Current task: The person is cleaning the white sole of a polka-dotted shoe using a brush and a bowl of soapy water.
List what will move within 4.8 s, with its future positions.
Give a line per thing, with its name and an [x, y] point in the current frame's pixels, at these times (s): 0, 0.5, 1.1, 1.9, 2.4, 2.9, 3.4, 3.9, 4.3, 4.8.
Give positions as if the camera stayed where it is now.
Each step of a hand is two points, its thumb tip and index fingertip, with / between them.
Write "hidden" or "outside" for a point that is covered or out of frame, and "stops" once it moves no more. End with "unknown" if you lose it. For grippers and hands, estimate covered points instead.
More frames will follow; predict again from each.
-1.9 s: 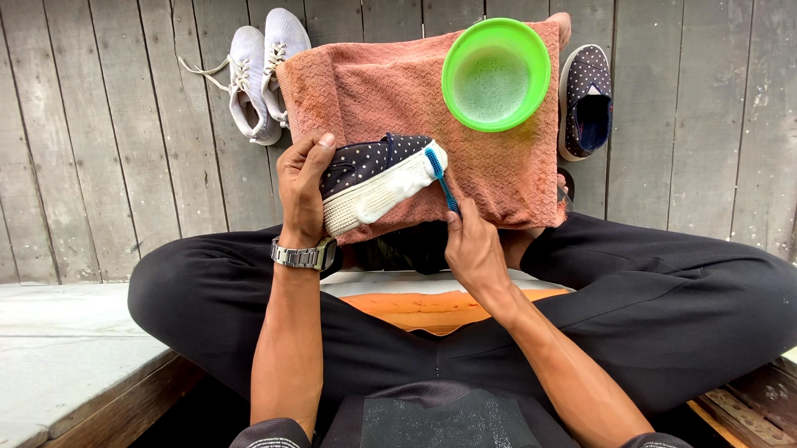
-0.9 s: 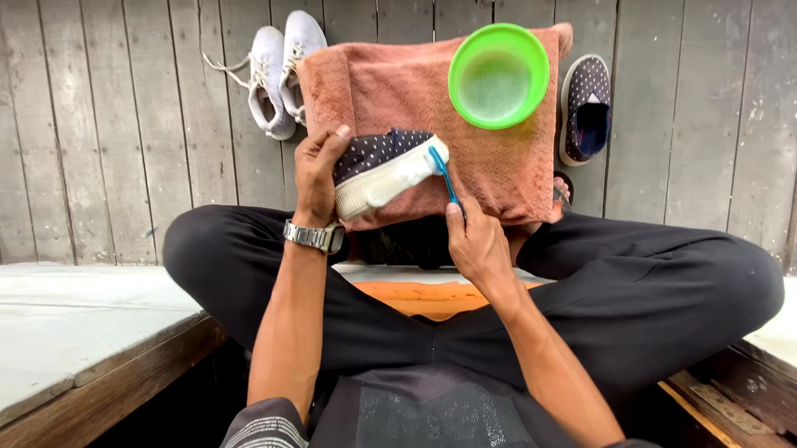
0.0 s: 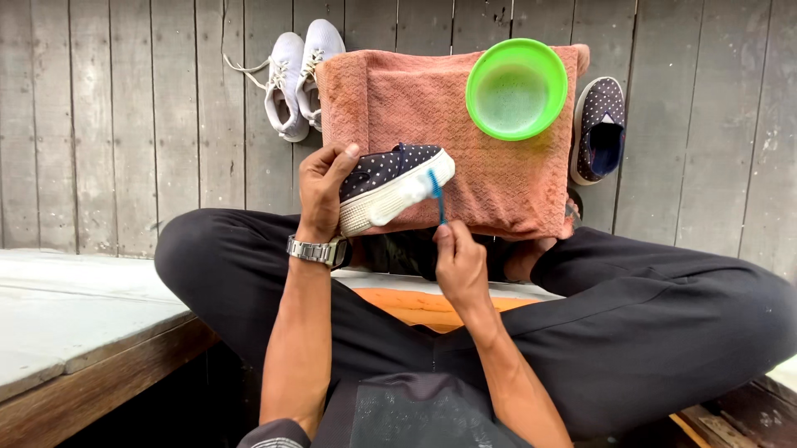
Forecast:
blue toothbrush: [440, 200] [457, 184] [455, 184] [445, 192] [451, 186] [455, 184] [448, 183] [443, 188] [453, 183] [446, 184]
left hand: [360, 144]/[357, 169] [364, 139]/[363, 162] [362, 136]/[360, 161] [362, 137]/[358, 162] [352, 136]/[348, 163] [349, 136]/[345, 165] [344, 133]/[341, 161] stops
right hand: [452, 223]/[443, 236] [460, 212]/[453, 227] [457, 215]/[448, 223] [455, 217]/[445, 228] [456, 213]/[446, 225] stops

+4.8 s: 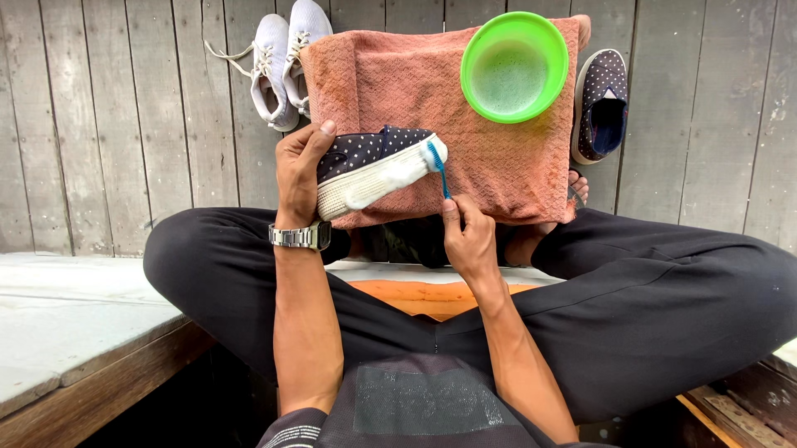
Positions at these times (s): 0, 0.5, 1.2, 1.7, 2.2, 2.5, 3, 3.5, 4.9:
navy polka-dot shoe with white sole: [376, 169] [375, 171] [376, 169] [376, 169] [376, 171] [379, 168] [382, 170] [387, 174] [390, 178]
blue toothbrush: [442, 173] [451, 172] [440, 172] [459, 165] [458, 166] [458, 167] [438, 182] [437, 185] [421, 208]
left hand: [329, 123]/[328, 153] [328, 124]/[326, 154] [327, 124]/[326, 152] [329, 125]/[327, 151] [328, 126]/[324, 155] [332, 125]/[330, 153] [340, 127]/[339, 160] [348, 125]/[345, 157] [355, 135]/[356, 167]
right hand: [454, 199]/[446, 209] [457, 198]/[450, 209] [451, 199]/[445, 209] [465, 192]/[457, 206] [464, 192]/[457, 206] [465, 196]/[457, 207] [447, 210]/[442, 217] [450, 213]/[441, 224] [433, 236]/[428, 245]

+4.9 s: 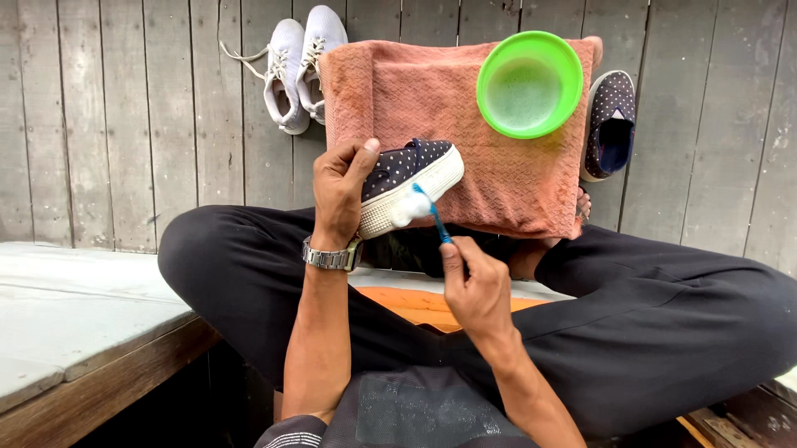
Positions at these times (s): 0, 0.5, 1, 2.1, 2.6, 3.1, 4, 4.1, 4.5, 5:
blue toothbrush: [435, 215] [421, 221] [438, 209] [450, 205] [414, 241] [435, 208] [461, 185] [461, 185] [455, 196] [462, 208]
left hand: [374, 140]/[373, 172] [377, 140]/[373, 173] [372, 137]/[369, 170] [375, 139]/[372, 169] [374, 135]/[370, 168] [374, 134]/[370, 167] [361, 134]/[358, 163] [361, 134]/[358, 163] [353, 131]/[350, 158] [349, 132]/[345, 158]
right hand: [445, 244]/[440, 252] [445, 248]/[436, 257] [454, 238]/[449, 246] [462, 234]/[446, 233] [438, 262]/[414, 265] [448, 233]/[428, 241] [470, 213]/[455, 225] [471, 212]/[459, 228] [468, 218]/[452, 228] [477, 219]/[454, 237]

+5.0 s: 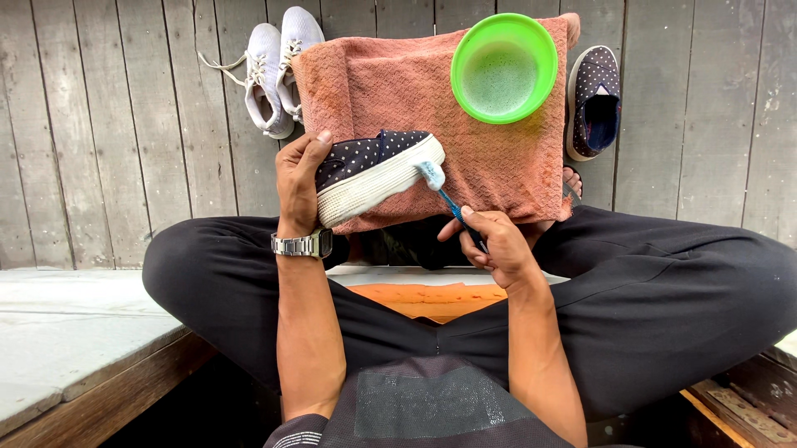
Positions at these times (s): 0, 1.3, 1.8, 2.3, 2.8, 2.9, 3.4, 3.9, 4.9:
navy polka-dot shoe with white sole: [374, 174] [376, 177] [375, 179] [371, 179] [370, 179] [370, 180] [379, 174] [385, 178] [374, 155]
blue toothbrush: [447, 200] [451, 171] [454, 175] [445, 175] [447, 176] [442, 178] [441, 175] [447, 171] [430, 155]
left hand: [325, 134]/[324, 161] [332, 136]/[329, 162] [331, 136]/[329, 163] [332, 135]/[326, 163] [328, 134]/[326, 159] [327, 134]/[325, 162] [335, 135]/[333, 163] [348, 148]/[347, 168] [327, 141]/[329, 170]
right hand: [463, 211]/[441, 230] [460, 196]/[455, 203] [463, 205]/[458, 214] [455, 201]/[448, 213] [458, 200]/[449, 213] [453, 203]/[446, 216] [453, 200]/[444, 209] [452, 198]/[441, 209] [444, 189]/[439, 200]

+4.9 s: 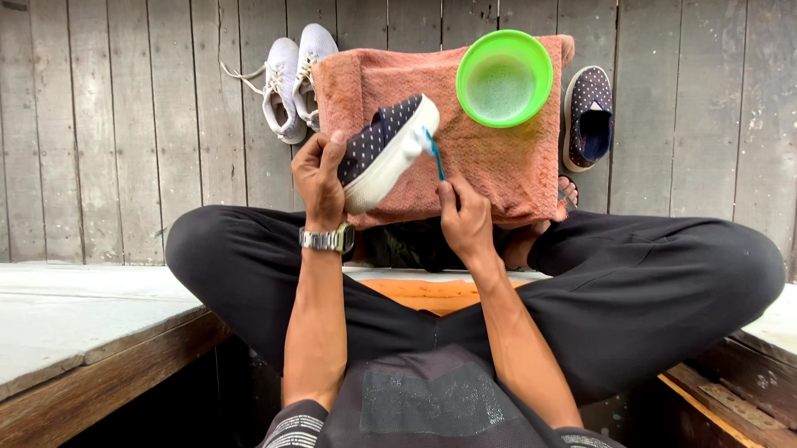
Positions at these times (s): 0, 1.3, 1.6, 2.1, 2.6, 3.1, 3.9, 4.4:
navy polka-dot shoe with white sole: [386, 151] [402, 158] [405, 154] [400, 166] [399, 178] [405, 178] [408, 159] [407, 161]
blue toothbrush: [436, 154] [443, 157] [442, 158] [455, 151] [456, 154] [443, 176] [456, 141] [457, 139]
left hand: [345, 136]/[345, 162] [390, 147]/[395, 154] [386, 144]/[391, 151] [387, 155]/[375, 168] [394, 155]/[382, 150] [403, 153]/[396, 151] [404, 125]/[401, 137] [403, 156]/[399, 152]
right hand: [449, 184]/[443, 196] [468, 176]/[474, 176] [458, 177]/[469, 177] [486, 167]/[488, 162] [483, 158]/[493, 163] [475, 175]/[483, 178] [482, 149]/[486, 151] [479, 156]/[486, 159]

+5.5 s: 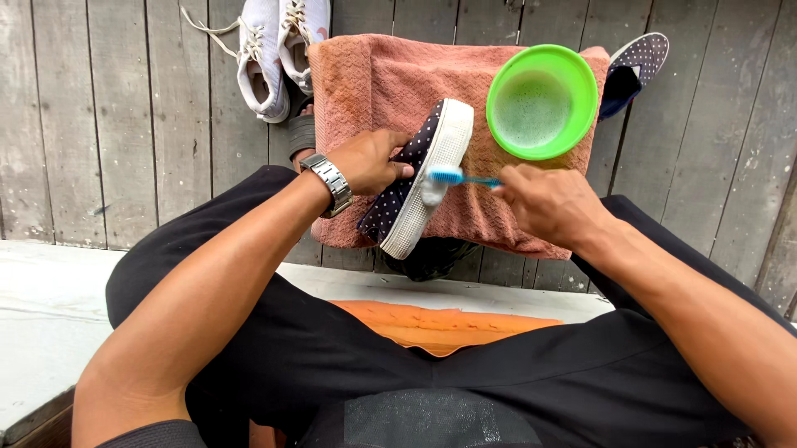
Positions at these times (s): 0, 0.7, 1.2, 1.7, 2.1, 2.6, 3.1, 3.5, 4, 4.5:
navy polka-dot shoe with white sole: [418, 178] [420, 177] [418, 178] [420, 176] [421, 178] [436, 199] [436, 199] [427, 182] [426, 176] [427, 174]
blue toothbrush: [470, 179] [494, 142] [472, 169] [473, 167] [482, 161] [482, 157] [484, 155] [489, 165] [493, 156] [475, 175]
left hand: [417, 169]/[415, 152] [417, 171]/[416, 153] [417, 168]/[418, 149] [418, 166]/[419, 144] [422, 170]/[422, 149] outside/[108, 147] [247, 51]/[336, 99] [424, 151]/[401, 162] [426, 146]/[417, 175] [425, 148]/[417, 175]
right hand: [505, 181]/[511, 183] [515, 168]/[524, 172] [501, 178]/[510, 178] [501, 174]/[506, 184] [509, 172]/[513, 184] [512, 177]/[526, 172] [515, 181]/[530, 174] [517, 182]/[529, 180] [514, 179]/[531, 175] [504, 197]/[508, 198]

